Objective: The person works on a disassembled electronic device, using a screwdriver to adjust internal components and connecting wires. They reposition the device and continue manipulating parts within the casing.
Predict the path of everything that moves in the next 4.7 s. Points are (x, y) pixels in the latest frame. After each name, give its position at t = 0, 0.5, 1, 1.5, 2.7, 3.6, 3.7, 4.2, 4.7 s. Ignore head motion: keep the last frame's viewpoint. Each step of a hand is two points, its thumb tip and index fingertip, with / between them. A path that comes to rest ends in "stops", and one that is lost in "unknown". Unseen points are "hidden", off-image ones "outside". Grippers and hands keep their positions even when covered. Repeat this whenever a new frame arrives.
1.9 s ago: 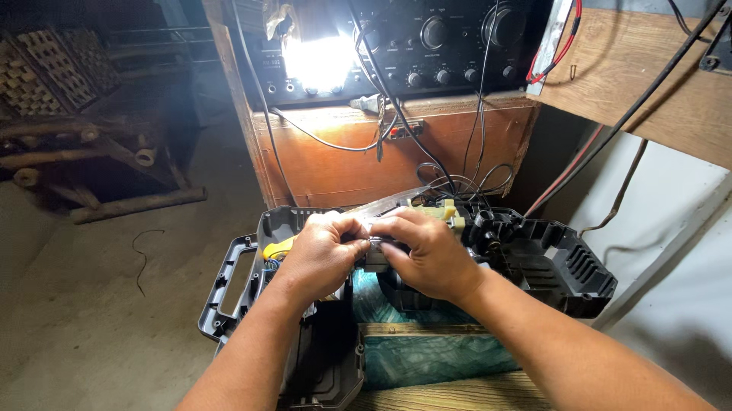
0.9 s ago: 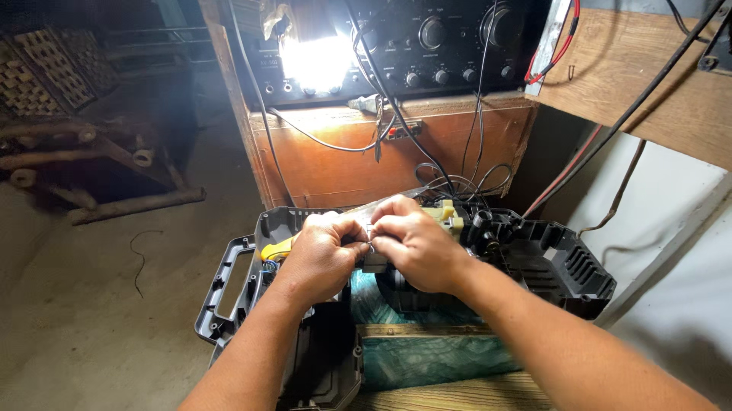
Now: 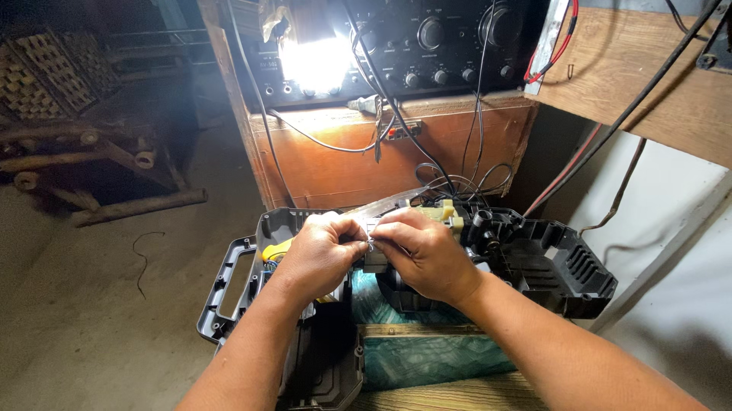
left hand: (365, 249)/(362, 249) (367, 251)/(365, 245) (366, 240)/(368, 242) (366, 242)/(368, 242) (367, 240)/(369, 236) stops

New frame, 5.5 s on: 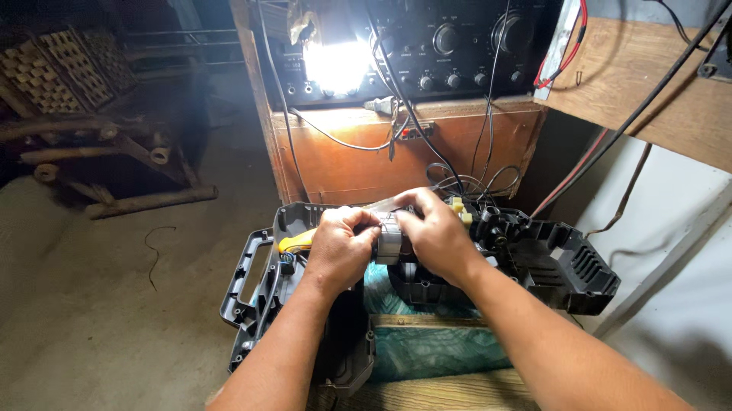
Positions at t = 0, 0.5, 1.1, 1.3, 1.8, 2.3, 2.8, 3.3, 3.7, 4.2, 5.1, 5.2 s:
right hand: (402, 220)/(399, 212) (386, 233)/(379, 215) (383, 229)/(383, 220) (384, 224)/(384, 225) (397, 223)/(393, 208) (386, 232)/(377, 214) (386, 219)/(380, 212) (392, 232)/(386, 218) (384, 234)/(376, 217) (380, 226)/(382, 227) (385, 233)/(380, 220) (384, 230)/(381, 219)

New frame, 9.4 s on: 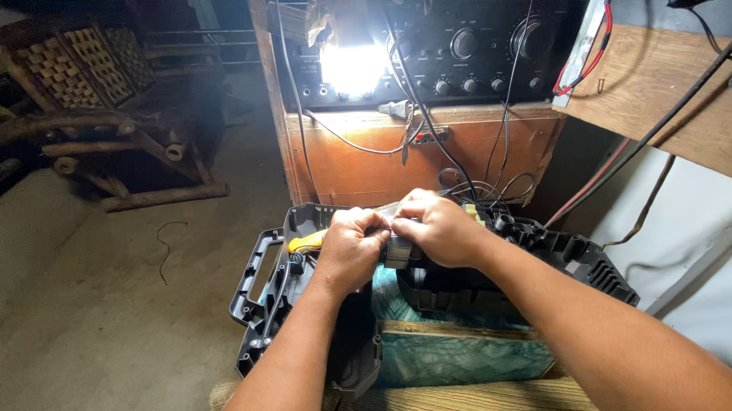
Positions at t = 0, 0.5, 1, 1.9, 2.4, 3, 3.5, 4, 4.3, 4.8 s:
thin black motor wires: (390, 228) (389, 223) (392, 224) (383, 229) (384, 238) (372, 235) (366, 236) (392, 233) (394, 228) (393, 226)
left hand: (389, 235)/(386, 228) (386, 230)/(388, 226) (390, 232)/(392, 228) (376, 237)/(376, 226) (294, 191)/(292, 185) (311, 205)/(312, 202) (339, 216)/(340, 215) (391, 239)/(390, 228) (391, 237)/(387, 229) (387, 234)/(384, 230)
right hand: (397, 228)/(397, 227) (400, 227)/(396, 208) (400, 229)/(394, 217) (407, 228)/(403, 232) (405, 235)/(404, 236) (399, 230)/(399, 234) (402, 233)/(402, 238) (404, 233)/(400, 236) (402, 231)/(402, 235) (401, 233)/(398, 219)

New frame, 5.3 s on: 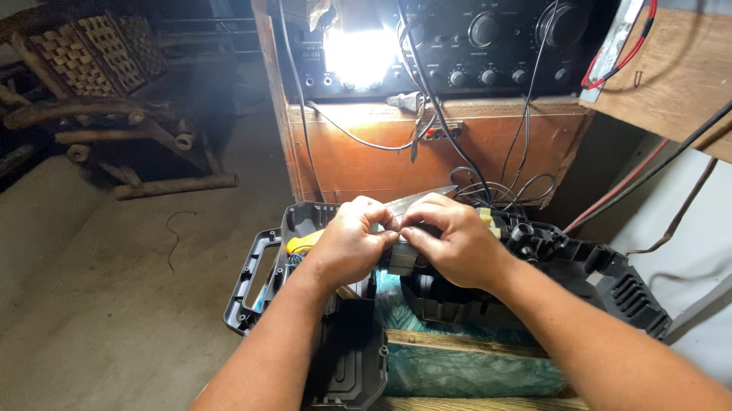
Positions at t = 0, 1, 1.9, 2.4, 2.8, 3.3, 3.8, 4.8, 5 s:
black vented casing half: (552, 279) (552, 279) (552, 279) (552, 279) (552, 279) (552, 279) (536, 292) (526, 283) (513, 284)
left hand: (397, 237)/(394, 228) (397, 235)/(392, 228) (397, 234)/(395, 226) (398, 234)/(394, 228) (399, 233)/(396, 229) (397, 234)/(393, 228) (392, 234)/(392, 223) (402, 281)/(406, 202) (401, 279)/(404, 203)
right hand: (405, 236)/(402, 227) (415, 242)/(403, 222) (407, 233)/(403, 233) (412, 231)/(408, 227) (407, 223)/(401, 226) (405, 230)/(402, 226) (557, 243)/(567, 221) (584, 222)/(595, 208) (587, 249)/(615, 237)

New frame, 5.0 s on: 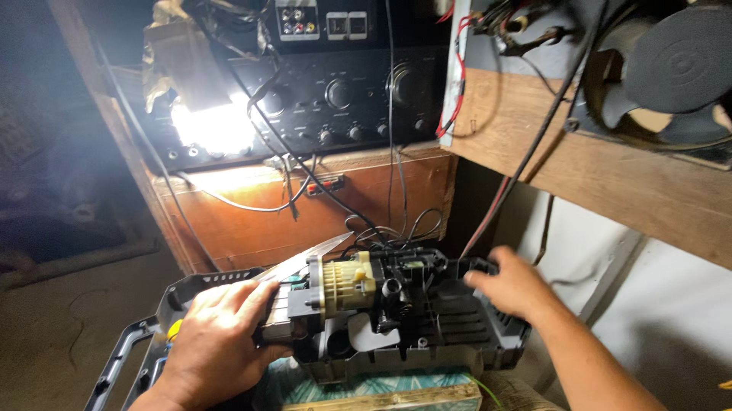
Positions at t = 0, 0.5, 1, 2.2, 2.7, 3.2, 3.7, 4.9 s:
motor and pump assembly: (327, 290) (306, 273) (307, 277) (297, 292) (297, 291) (295, 292) (300, 288) (309, 289)
black vented casing half: (417, 323) (400, 307) (402, 307) (393, 323) (392, 325) (395, 324) (398, 321) (400, 338)
left hand: (285, 353)/(277, 274) (278, 339)/(251, 272) (284, 335)/(255, 272) (290, 334)/(266, 274) (290, 336)/(268, 276) (291, 335)/(266, 274) (290, 336)/(265, 275) (264, 331)/(262, 321)
right hand: (469, 278)/(492, 262) (477, 268)/(476, 246) (468, 265)/(480, 238) (396, 322)/(405, 312) (398, 313)/(407, 308) (406, 309)/(407, 297) (398, 305)/(401, 295) (290, 319)/(285, 302)

